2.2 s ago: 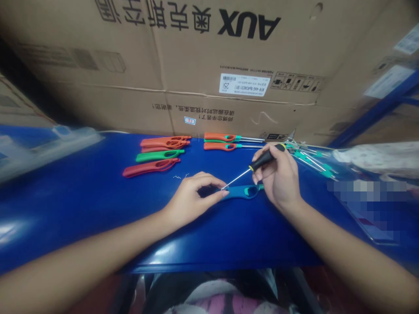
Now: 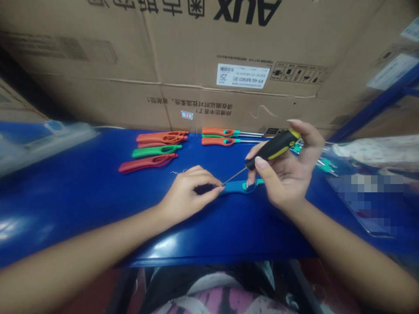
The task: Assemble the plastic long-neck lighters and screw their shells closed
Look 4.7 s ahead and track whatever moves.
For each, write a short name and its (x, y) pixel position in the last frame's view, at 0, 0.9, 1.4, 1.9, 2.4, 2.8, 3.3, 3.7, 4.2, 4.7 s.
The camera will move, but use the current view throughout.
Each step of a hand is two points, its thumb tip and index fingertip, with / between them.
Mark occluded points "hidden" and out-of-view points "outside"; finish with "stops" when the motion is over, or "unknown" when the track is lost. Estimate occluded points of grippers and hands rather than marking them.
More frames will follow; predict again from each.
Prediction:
black and yellow screwdriver: (265, 154) (245, 164) (241, 168) (239, 168) (239, 164) (241, 160) (238, 166) (240, 164) (244, 167) (233, 167)
left hand: (223, 189)/(224, 189) (219, 198)/(225, 185) (221, 202)/(226, 187) (221, 202)/(225, 188) (222, 203)/(225, 187) (222, 202)/(225, 188) (225, 206)/(227, 189) (227, 206)/(229, 190) (227, 206)/(229, 190) (229, 205)/(234, 188)
right hand: (256, 165)/(290, 127) (234, 180)/(253, 143) (233, 181)/(245, 147) (231, 183)/(242, 148) (234, 178)/(239, 143) (229, 170)/(241, 139) (243, 167)/(234, 137) (244, 163)/(234, 141) (244, 163)/(239, 142) (235, 161)/(216, 145)

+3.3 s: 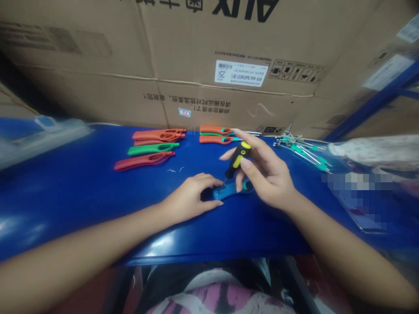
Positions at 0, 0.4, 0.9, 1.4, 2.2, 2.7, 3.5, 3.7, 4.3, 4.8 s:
blue long-neck lighter: (234, 188) (236, 188) (238, 187) stops
left hand: (222, 204)/(225, 187) (224, 204)/(227, 188) (224, 204)/(227, 188) (227, 203)/(232, 186) (230, 204)/(234, 188) stops
right hand: (241, 164)/(232, 134) (242, 161)/(232, 139) (242, 160)/(237, 139) (233, 158)/(214, 142) (241, 162)/(231, 142) (244, 158)/(224, 141) (239, 165)/(228, 148) (247, 160)/(227, 145) (239, 162)/(233, 146) (244, 154)/(226, 142)

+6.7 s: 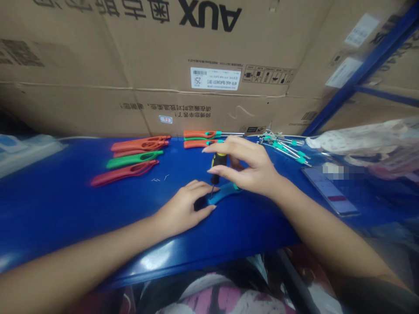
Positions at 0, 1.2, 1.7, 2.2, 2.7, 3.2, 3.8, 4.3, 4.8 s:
black and yellow screwdriver: (217, 166) (211, 173) (216, 168) (213, 171) (263, 129) (268, 152) hidden hidden hidden
blue long-neck lighter: (227, 191) (224, 193) (229, 189) (226, 191) (226, 189) (219, 189) (210, 168) (207, 139) (208, 139)
left hand: (215, 205)/(221, 192) (216, 205)/(221, 192) (216, 206)/(221, 191) (216, 205)/(220, 191) (203, 203)/(213, 186) (201, 197)/(203, 186) (193, 174)/(194, 165) (193, 143)/(194, 140) (196, 142)/(195, 139)
right hand: (212, 170)/(205, 155) (208, 180)/(205, 167) (216, 169)/(212, 157) (218, 167)/(205, 160) (243, 137)/(259, 128) (269, 162)/(265, 155) (268, 151)/(273, 144) (254, 166)/(248, 160) (247, 167)/(248, 162)

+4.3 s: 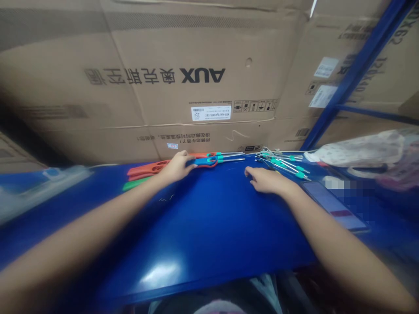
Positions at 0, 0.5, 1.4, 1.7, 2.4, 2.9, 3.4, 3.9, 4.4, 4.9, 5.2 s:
orange lighter shell half: hidden hidden hidden hidden hidden hidden (175, 168) (222, 207) (217, 194) (212, 195) (212, 196)
orange lighter shell half: hidden hidden hidden hidden hidden hidden (175, 169) (221, 211) (217, 203) (223, 208) (219, 216)
left hand: (196, 165)/(196, 162) (198, 164)/(198, 160) (200, 164)/(200, 162) (197, 164)/(198, 161) (200, 165)/(198, 160) (167, 170)/(158, 169) (178, 171)/(175, 174) (220, 218)/(223, 210) (209, 208)/(209, 193) (203, 202)/(204, 190) (207, 203)/(205, 190)
right hand: (252, 183)/(246, 177) (246, 184)/(246, 179) (246, 184)/(246, 179) (245, 184)/(247, 180) (245, 184)/(246, 180) (245, 184)/(247, 180) (237, 179)/(235, 172) (233, 209)/(230, 210) (230, 189)/(233, 193) (234, 195)/(238, 197) (229, 207)/(236, 202)

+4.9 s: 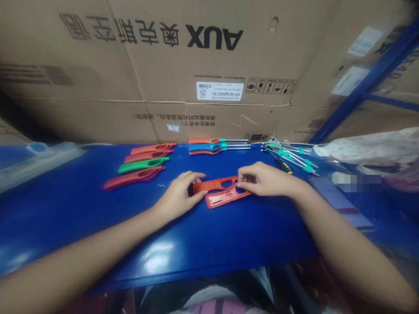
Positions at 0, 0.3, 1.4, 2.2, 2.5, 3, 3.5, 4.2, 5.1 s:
orange lighter shell half: (227, 198) (221, 206) (218, 199) (217, 199) (217, 199) (217, 198) (219, 198) (214, 197) (216, 195)
small igniter with thin wire: hidden hidden hidden hidden hidden hidden hidden (268, 138) (224, 186)
left hand: (205, 190)/(206, 177) (209, 192)/(207, 178) (210, 203)/(215, 190) (210, 204)/(213, 197) (210, 205)/(213, 199) (211, 210)/(219, 192) (210, 206)/(218, 194) (204, 203)/(214, 194) (208, 189)/(208, 186)
right hand: (239, 186)/(243, 188) (233, 197)/(241, 192) (230, 192)/(229, 193) (230, 192)/(231, 191) (230, 192)/(231, 191) (228, 187)/(228, 187) (292, 161)/(289, 156) (276, 146)/(275, 143) (244, 188)/(243, 190)

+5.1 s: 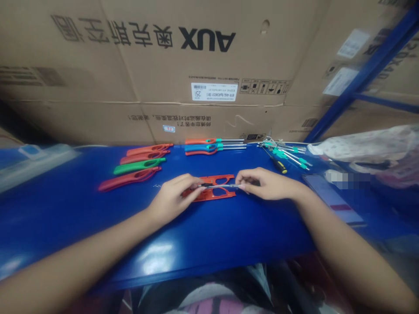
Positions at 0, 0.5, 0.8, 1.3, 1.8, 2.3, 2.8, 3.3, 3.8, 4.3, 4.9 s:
small igniter with thin wire: (219, 186) (223, 192) (223, 194) (221, 195) (221, 195) (220, 196) (218, 198) (213, 197) stops
left hand: (203, 189)/(204, 186) (207, 193)/(209, 193) (208, 194)/(209, 193) (206, 194)/(208, 194) (206, 193)/(207, 194) (207, 194)/(206, 195) (207, 197)/(207, 197) (203, 196)/(205, 197) stops
right hand: (239, 187)/(238, 189) (240, 192)/(241, 194) (239, 195)/(239, 198) (238, 195)/(237, 200) (237, 195)/(242, 201) (234, 194)/(236, 196) (232, 196)/(238, 197) (229, 201)/(222, 201) (218, 198)/(218, 200) (218, 205)/(215, 203) (221, 199)/(222, 195)

